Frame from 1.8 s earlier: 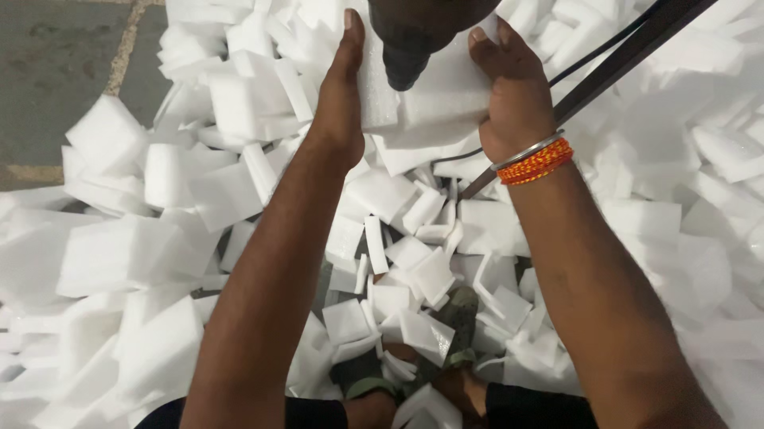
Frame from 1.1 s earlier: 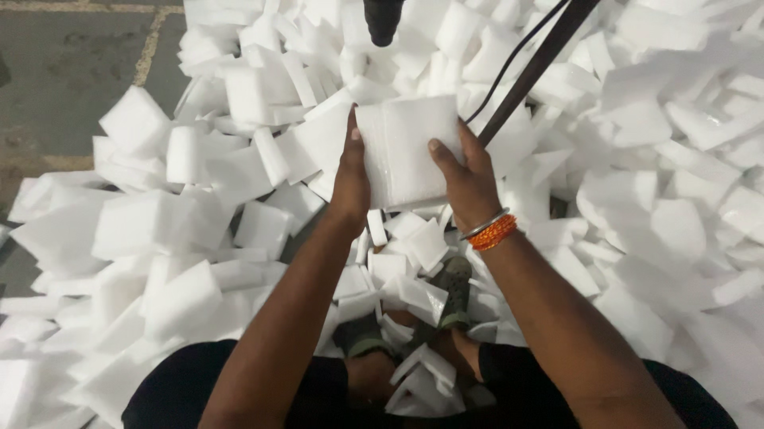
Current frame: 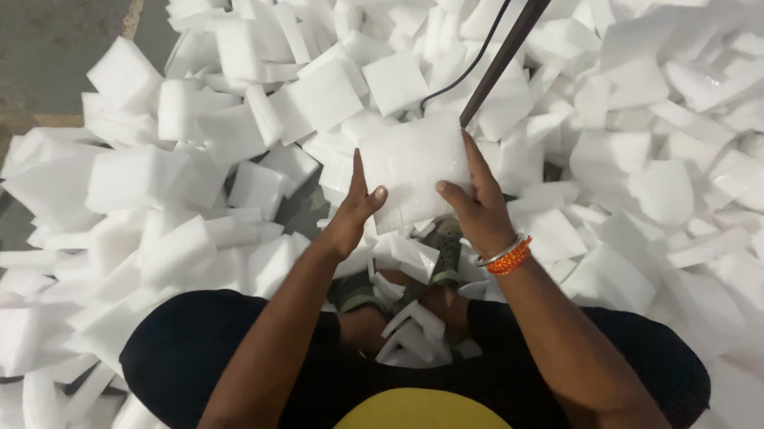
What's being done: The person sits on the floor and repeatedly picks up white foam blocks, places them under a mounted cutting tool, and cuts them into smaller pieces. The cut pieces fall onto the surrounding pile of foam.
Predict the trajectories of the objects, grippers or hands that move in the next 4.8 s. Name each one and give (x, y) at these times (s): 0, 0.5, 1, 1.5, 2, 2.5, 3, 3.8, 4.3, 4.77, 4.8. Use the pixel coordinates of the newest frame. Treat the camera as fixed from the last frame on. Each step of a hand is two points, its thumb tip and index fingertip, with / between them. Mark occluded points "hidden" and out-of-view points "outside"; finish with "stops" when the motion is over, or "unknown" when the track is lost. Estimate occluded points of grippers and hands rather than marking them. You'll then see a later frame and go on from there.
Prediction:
white foam corner block: (414, 173) (402, 98) outside (400, 28) (421, 131) (419, 170) (403, 99) (395, 33) (385, 184) outside outside
left hand: (389, 186)/(359, 147) (358, 102)/(372, 90) outside (349, 27)/outside (379, 139)/(361, 96) (375, 160)/(366, 141) (378, 101)/(359, 63) (334, 21)/(358, 6) (376, 207)/(355, 187) outside outside
right hand: (441, 186)/(459, 131) (430, 114)/(444, 66) outside (430, 50)/outside (452, 146)/(463, 97) (485, 122)/(466, 103) (463, 48)/(420, 54) outside (429, 166)/(449, 129) (454, 188)/(450, 173) (460, 186)/(456, 175)

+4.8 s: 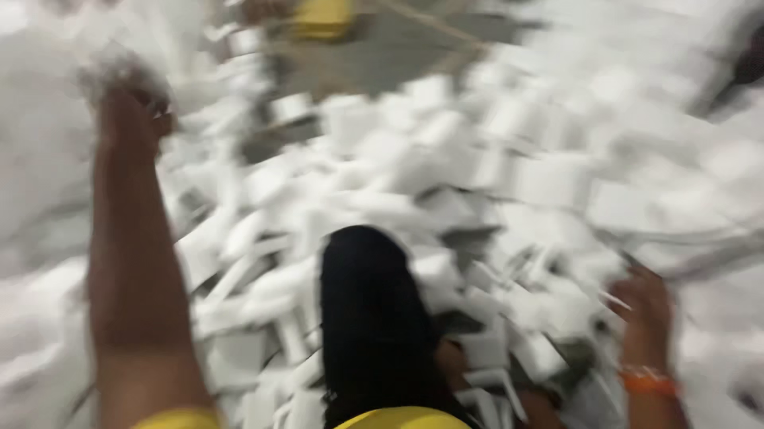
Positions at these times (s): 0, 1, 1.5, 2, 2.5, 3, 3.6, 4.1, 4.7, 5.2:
white L-shaped foam piece: hidden (409, 272) (423, 272) (536, 258) (583, 327) (566, 300) (559, 297) (553, 296) (570, 271) (560, 263)
white foam square: hidden hidden hidden hidden outside outside (666, 380) (666, 371) (616, 289) (610, 279)
left hand: (36, 71)/(43, 72) (422, 225)/(416, 203) (421, 257)/(422, 236) (516, 248)/(547, 225) (561, 350)/(579, 283) (554, 290)/(546, 277) (550, 291)/(543, 277) (547, 292)/(539, 276) (555, 278)/(558, 259) (562, 280)/(560, 247)
right hand: (631, 289)/(631, 280) (666, 379)/(677, 370) (601, 374)/(614, 355) (604, 356)/(610, 327) (576, 345)/(601, 337) (724, 425)/outside (668, 413)/(684, 372) (635, 371)/(673, 376) (600, 319)/(651, 303) (613, 308)/(658, 291)

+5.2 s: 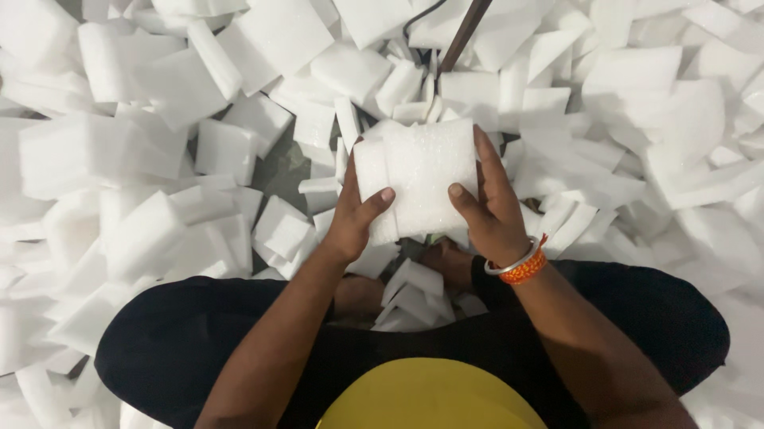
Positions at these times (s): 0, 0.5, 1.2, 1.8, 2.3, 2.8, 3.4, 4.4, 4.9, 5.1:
white L-shaped foam piece: (375, 186) (367, 151) outside outside (380, 144) (376, 170) (378, 152) outside outside (374, 65)
white foam square: (432, 178) (426, 141) outside outside (433, 149) (431, 181) (441, 156) outside outside (485, 70)
left hand: (391, 193)/(367, 141) (361, 137)/(362, 110) outside outside (351, 133)/(346, 106) (398, 213)/(330, 127) (374, 157)/(338, 110) outside (338, 5)/outside (365, 95)/(334, 25)
right hand: (452, 187)/(477, 130) (450, 149)/(464, 99) outside outside (447, 119)/(446, 83) (468, 132)/(439, 110) (447, 130)/(451, 97) outside outside (460, 48)/outside

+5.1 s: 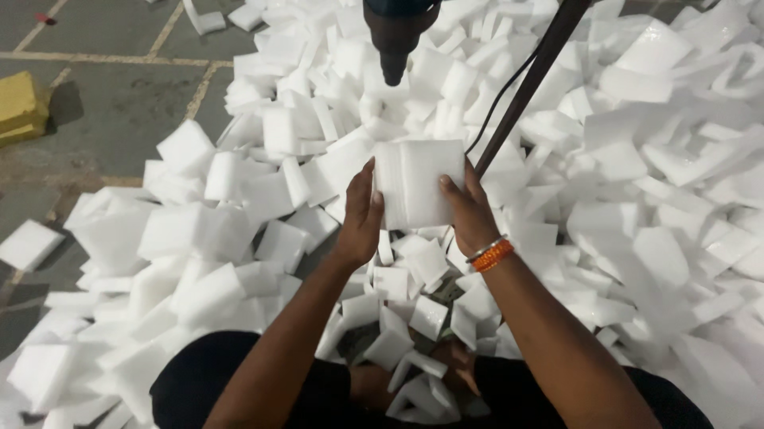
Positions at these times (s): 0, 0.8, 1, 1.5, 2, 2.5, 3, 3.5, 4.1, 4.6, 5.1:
white L-shaped foam piece: (392, 185) (391, 210) (384, 184) (385, 97) (376, 168) (311, 279) hidden hidden hidden hidden hidden
white foam square: (433, 182) (427, 192) (420, 175) (424, 101) (413, 163) (339, 256) hidden hidden hidden hidden hidden
white L-shaped foam piece: hidden hidden hidden hidden hidden hidden hidden (168, 374) (198, 291) (447, 315) (350, 278)
left hand: (383, 200)/(371, 162) (361, 225)/(365, 166) (375, 186)/(364, 145) (355, 56)/(362, 65) (364, 171)/(370, 147) (245, 285)/(221, 277) outside (202, 373)/(178, 357) (217, 304)/(198, 277) (435, 352)/(429, 305) (394, 331)/(383, 306)
right hand: (444, 179)/(450, 154) (443, 183)/(437, 165) (441, 164)/(431, 152) (438, 75)/(426, 79) (433, 150)/(422, 138) (446, 230)/(437, 213) (477, 215)/(474, 215) (516, 222)/(513, 220) (495, 253)/(491, 247) (472, 324)/(471, 291) (577, 244)/(604, 236)

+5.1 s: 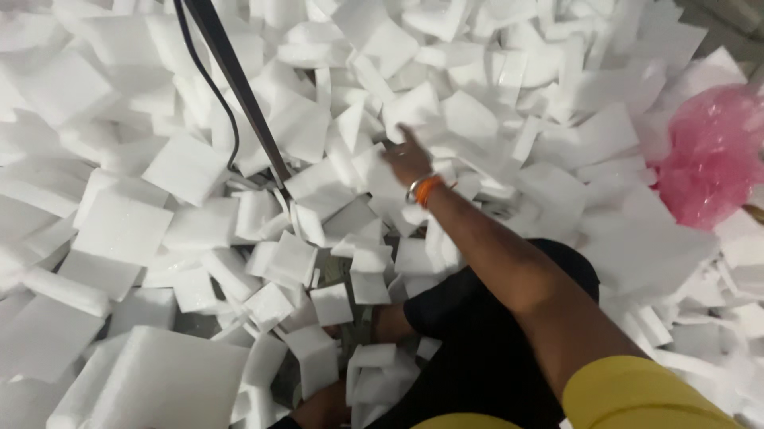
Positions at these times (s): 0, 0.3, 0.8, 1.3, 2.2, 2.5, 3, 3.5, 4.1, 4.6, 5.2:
white L-shaped foam piece: (161, 381) (229, 376) (221, 367) (193, 357) (162, 355) (139, 314) (21, 188) (6, 208) (104, 295) (75, 319) (75, 256)
white foam square: (414, 116) (414, 116) (391, 129) (199, 330) (199, 317) (177, 274) (72, 151) (62, 166) (147, 252) (128, 269) (128, 214)
left hand: (249, 388)/(231, 365) (244, 383)/(230, 367) (213, 377)/(210, 364) (179, 355)/(167, 332) (160, 354)/(130, 309) (108, 308)/(137, 274) outside/(15, 153) outside (120, 338)/(36, 283) (65, 347)/(31, 282) (55, 254)/(41, 223)
right hand: (376, 161)/(392, 138) (394, 137)/(415, 117) (392, 154)/(411, 138) (231, 337)/(205, 284) (216, 318)/(211, 257) (192, 264)/(186, 223) (73, 124)/(59, 105) (69, 152)/(62, 117) (165, 217)/(157, 205) (161, 263)/(148, 202) (139, 198)/(126, 174)

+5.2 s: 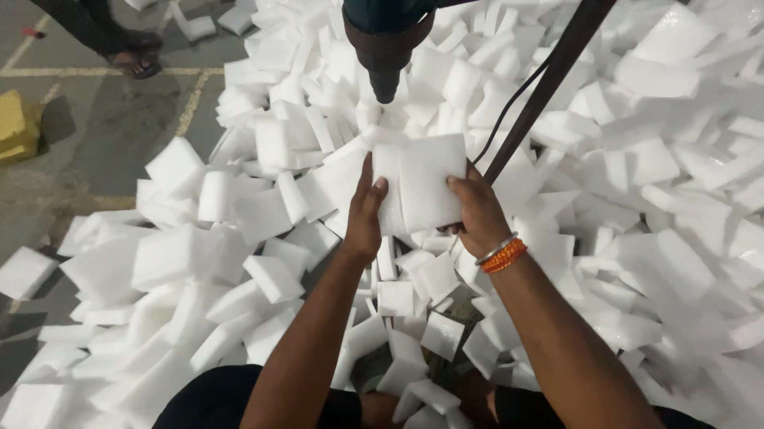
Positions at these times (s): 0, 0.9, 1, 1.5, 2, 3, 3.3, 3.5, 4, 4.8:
white L-shaped foam piece: (388, 188) (382, 141) (380, 170) (414, 260) (399, 255) (387, 104) (384, 159) (382, 210) (322, 320) hidden
white foam square: (432, 182) (422, 135) (419, 164) (455, 255) (441, 238) (440, 111) (430, 155) (428, 201) (357, 290) hidden
left hand: (382, 181)/(371, 154) (362, 123)/(360, 106) (365, 156)/(360, 133) (420, 317)/(397, 229) (365, 262)/(383, 214) (354, 71)/(393, 67) (356, 152)/(388, 142) (356, 219)/(385, 201) (258, 307)/(245, 310) outside/(103, 426)
right hand: (452, 177)/(443, 154) (435, 133)/(436, 116) (433, 159)/(437, 137) (487, 241)/(469, 243) (457, 226)/(470, 184) (472, 56)/(463, 50) (462, 108)/(460, 102) (454, 167)/(451, 150) (442, 242)/(437, 223) (505, 236)/(500, 236)

